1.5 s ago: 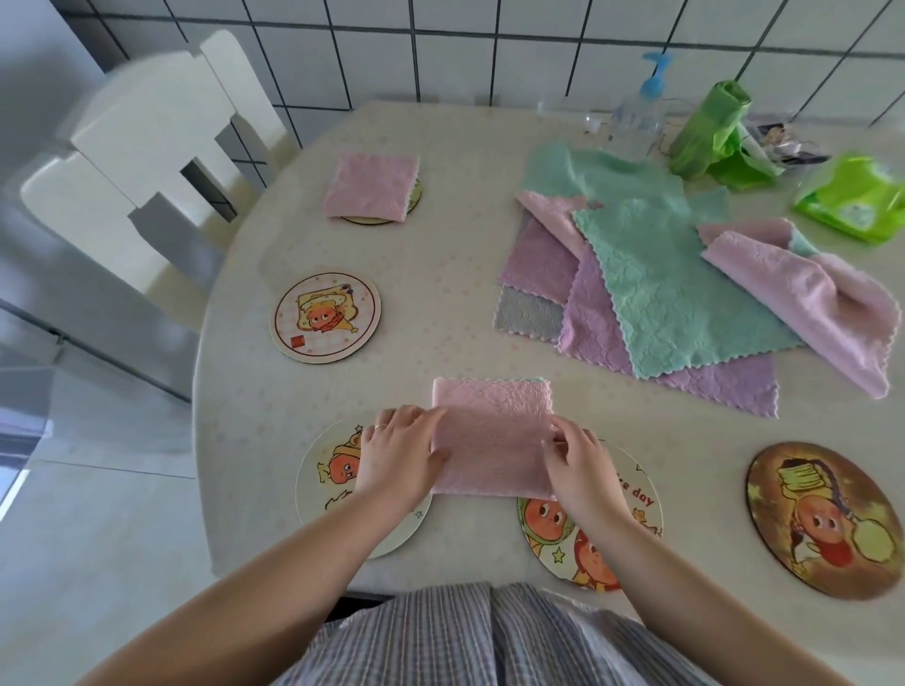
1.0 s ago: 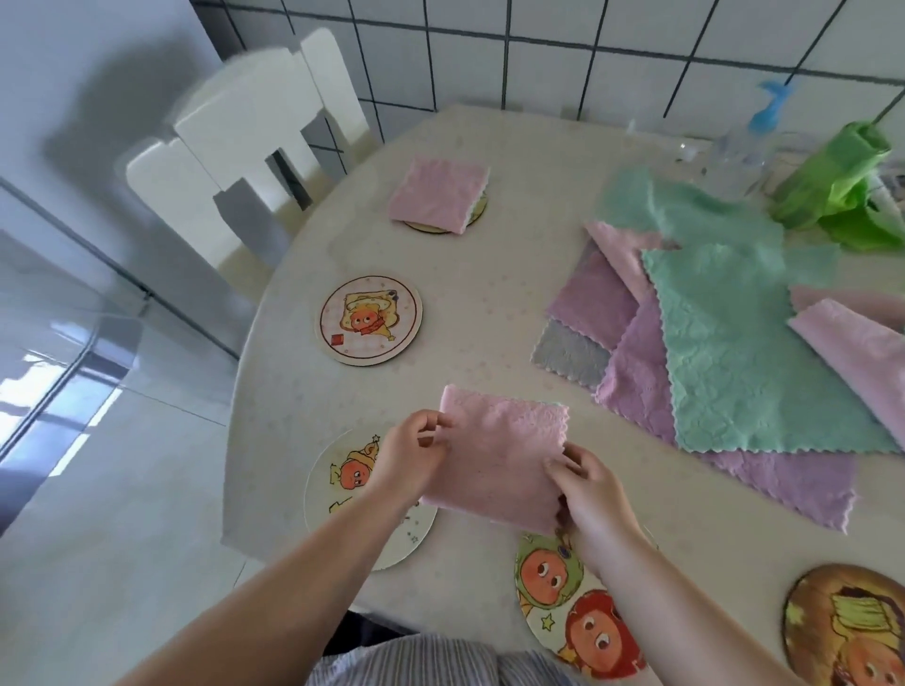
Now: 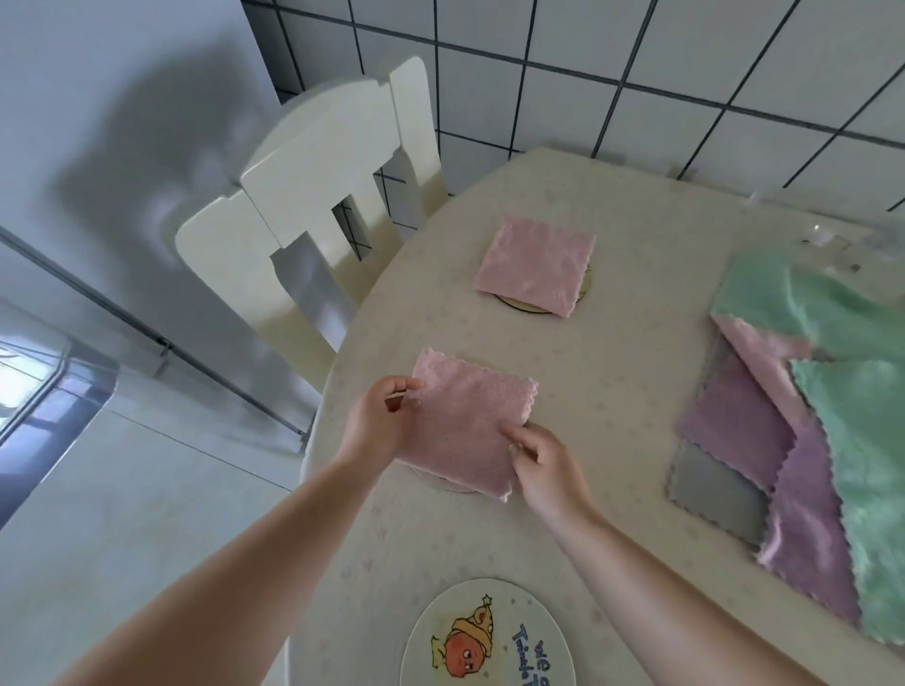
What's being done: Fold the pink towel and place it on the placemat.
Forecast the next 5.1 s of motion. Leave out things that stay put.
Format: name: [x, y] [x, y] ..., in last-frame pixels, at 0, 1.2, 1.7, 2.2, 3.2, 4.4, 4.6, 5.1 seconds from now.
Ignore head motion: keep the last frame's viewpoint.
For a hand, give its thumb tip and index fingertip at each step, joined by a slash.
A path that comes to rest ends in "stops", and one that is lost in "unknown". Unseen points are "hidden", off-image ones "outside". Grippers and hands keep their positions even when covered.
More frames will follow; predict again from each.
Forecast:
pink towel with green reverse side: [867, 481] [867, 481] [867, 481] [866, 475] outside outside [818, 595] outside
left hand: [412, 398]/[425, 386] [576, 479]/[581, 467] [885, 669]/[877, 636] outside outside outside [734, 661]/outside outside
right hand: [515, 445]/[496, 419] [621, 531]/[636, 466] outside outside outside outside outside outside

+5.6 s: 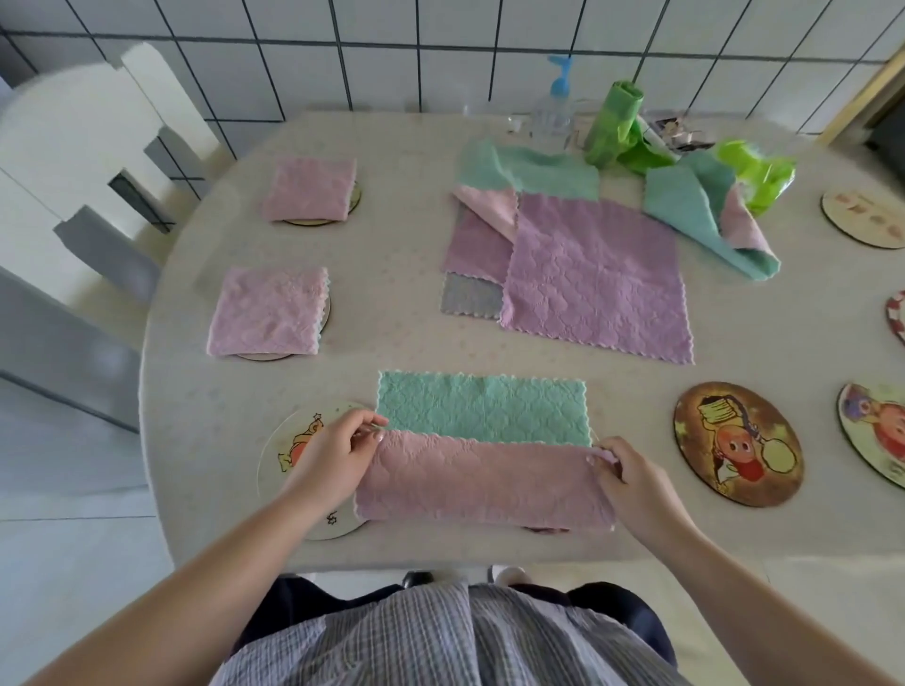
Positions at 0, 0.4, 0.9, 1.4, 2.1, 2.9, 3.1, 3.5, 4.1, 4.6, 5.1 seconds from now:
pink towel with green reverse side: [484, 460] [486, 433] [485, 427] [484, 425] [484, 419] [482, 425] [484, 426] [479, 429] [473, 415] [472, 445] [463, 478]
left hand: [375, 434]/[390, 426] [382, 388]/[395, 379] [386, 375]/[392, 365] [390, 367]/[391, 358] [495, 447]/[486, 412] [420, 483]/[434, 453] [477, 468]/[492, 463] [479, 476]/[490, 466] [447, 465]/[459, 457] [421, 451]/[422, 422] [430, 489]/[430, 448]
right hand: [591, 461]/[590, 467] [588, 399]/[581, 406] [580, 384]/[575, 389] [579, 381]/[575, 388] [489, 445]/[496, 412] [526, 392]/[516, 371] [486, 376]/[476, 371] [478, 376]/[477, 371] [490, 360]/[502, 366] [515, 397]/[511, 408] [519, 452]/[513, 439]

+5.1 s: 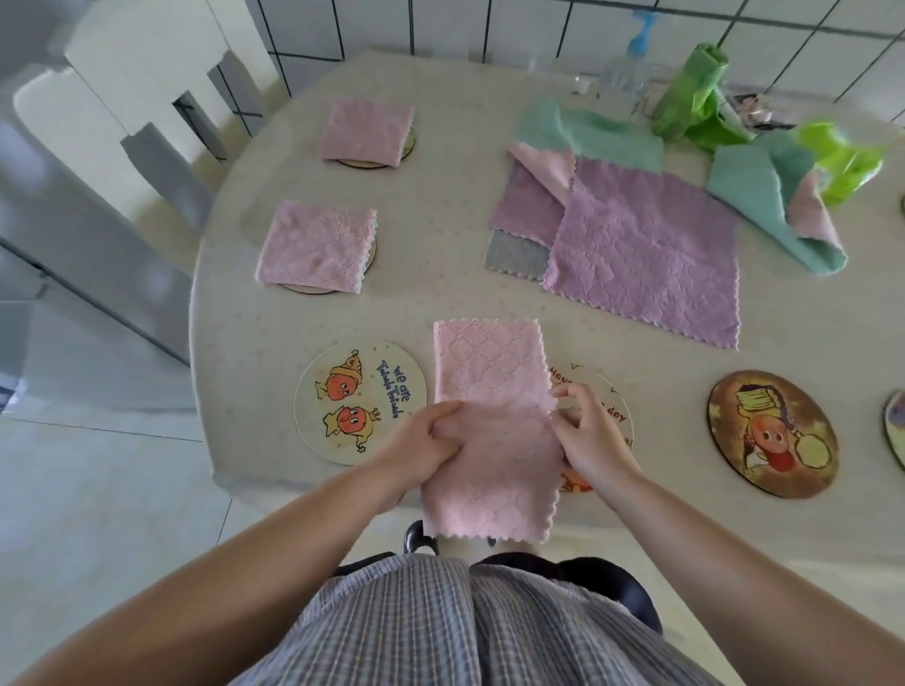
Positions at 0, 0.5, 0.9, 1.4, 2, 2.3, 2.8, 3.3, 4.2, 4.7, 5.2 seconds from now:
pink towel with green reverse side: [492, 426] [487, 443] [490, 406] [487, 385] [488, 384] [489, 383] [489, 379] [484, 381] [399, 385] [363, 401] [365, 396]
left hand: [460, 431]/[463, 394] [430, 447]/[457, 438] [436, 429]/[450, 437] [447, 395]/[442, 426] [446, 386]/[456, 352] [449, 374]/[446, 331] [483, 391]/[474, 360] [451, 376]/[428, 333] [340, 377]/[357, 349] [301, 411]/[321, 374] [361, 433]/[346, 383]
right hand: [551, 408]/[546, 395] [558, 471]/[522, 447] [561, 437]/[532, 446] [529, 401]/[546, 437] [534, 378]/[522, 370] [534, 363]/[521, 347] [499, 389]/[499, 359] [522, 397]/[533, 361] [439, 392]/[428, 375] [397, 419]/[396, 385] [397, 466]/[376, 406]

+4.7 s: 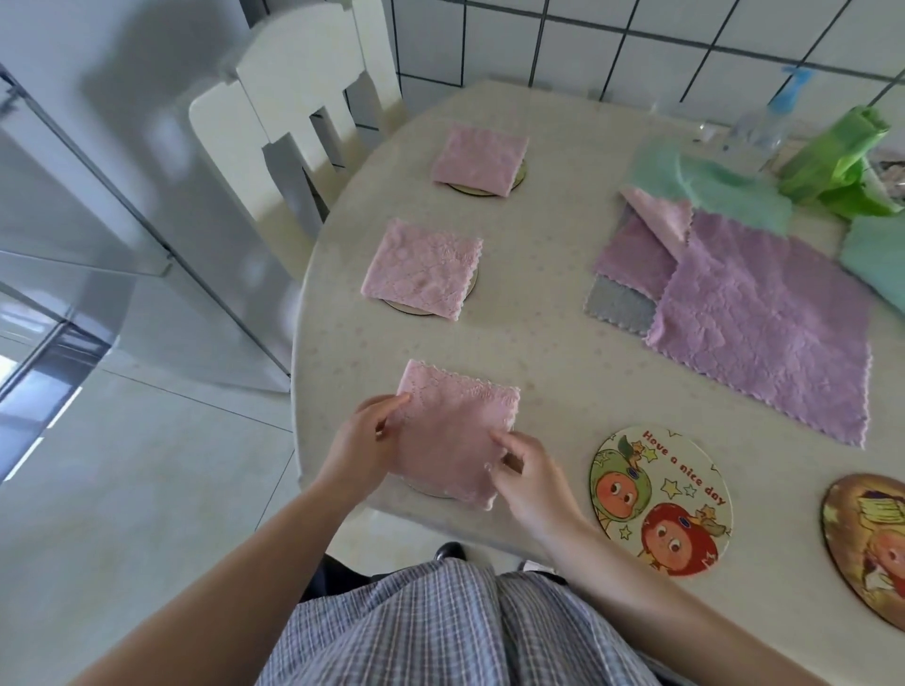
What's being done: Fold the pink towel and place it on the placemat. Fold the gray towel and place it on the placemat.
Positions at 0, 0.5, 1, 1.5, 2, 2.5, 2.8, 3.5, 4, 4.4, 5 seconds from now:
gray towel with purple reverse side: [765, 320] [765, 320] [765, 320] [765, 320] [768, 314] [793, 282] [842, 214] [763, 333] [693, 485] [684, 506] [674, 485]
left hand: [389, 431]/[412, 397] [447, 466]/[436, 411] [527, 423]/[532, 420] [731, 435]/[719, 403] [776, 437]/[766, 396] [752, 304]/[738, 285] [779, 189]/[790, 173] [677, 284]/[683, 287] [601, 460]/[593, 468] [588, 454]/[595, 456] [582, 403]/[584, 383]
right hand: [485, 459]/[485, 422] [477, 507]/[465, 440] [593, 454]/[575, 431] [835, 478]/[820, 452] [867, 442]/[844, 411] outside outside outside [856, 541]/[836, 548] [832, 545]/[822, 561] [840, 486]/[823, 500]

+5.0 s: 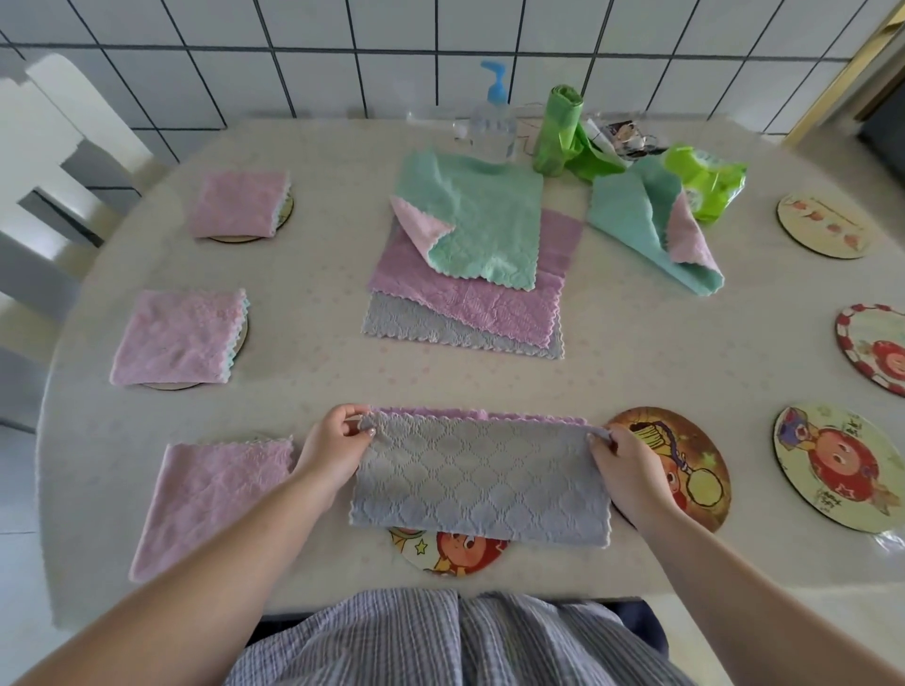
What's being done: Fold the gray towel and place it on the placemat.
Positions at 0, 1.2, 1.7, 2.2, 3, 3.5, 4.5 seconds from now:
gray towel with purple reverse side: [481, 475] [481, 465] [477, 469] [473, 468] [476, 471] [451, 477] [449, 499]
left hand: [369, 428]/[368, 407] [477, 494]/[487, 445] [429, 504]/[420, 441] [466, 536]/[493, 528] [468, 526]/[488, 508] [382, 475]/[405, 469] [398, 550]/[415, 514]
right hand: [597, 433]/[590, 450] [479, 483]/[478, 444] [526, 506]/[538, 463] [496, 434]/[493, 407] [490, 417]/[493, 419] [498, 452]/[480, 429] [524, 548]/[491, 511]

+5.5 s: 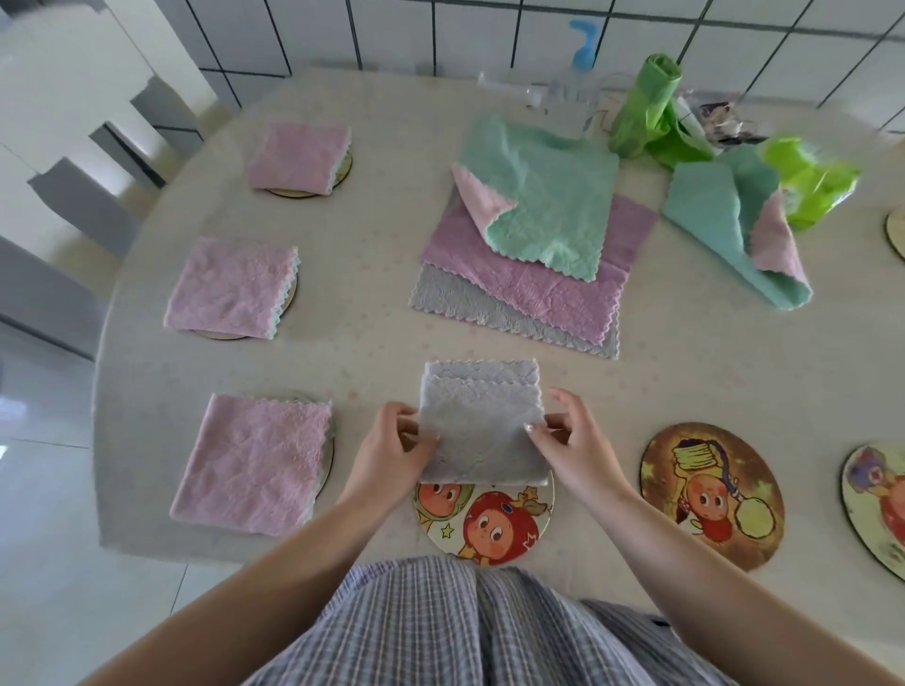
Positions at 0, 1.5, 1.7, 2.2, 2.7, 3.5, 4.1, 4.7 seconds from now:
gray towel with purple reverse side: [482, 421] [488, 414] [484, 415] [489, 423] [480, 494] [482, 483] [484, 490] [484, 490]
left hand: [437, 425]/[417, 407] [478, 423]/[455, 364] [437, 420]/[408, 376] [436, 415]/[445, 390] [426, 481]/[437, 453] [472, 525]/[470, 469] [464, 437]/[473, 428] [537, 315]/[520, 287]
right hand: [526, 422]/[543, 386] [517, 418]/[528, 372] [556, 414]/[563, 386] [532, 424]/[549, 384] [529, 509]/[543, 464] [488, 521]/[500, 470] [546, 464]/[544, 478] [579, 328]/[572, 298]

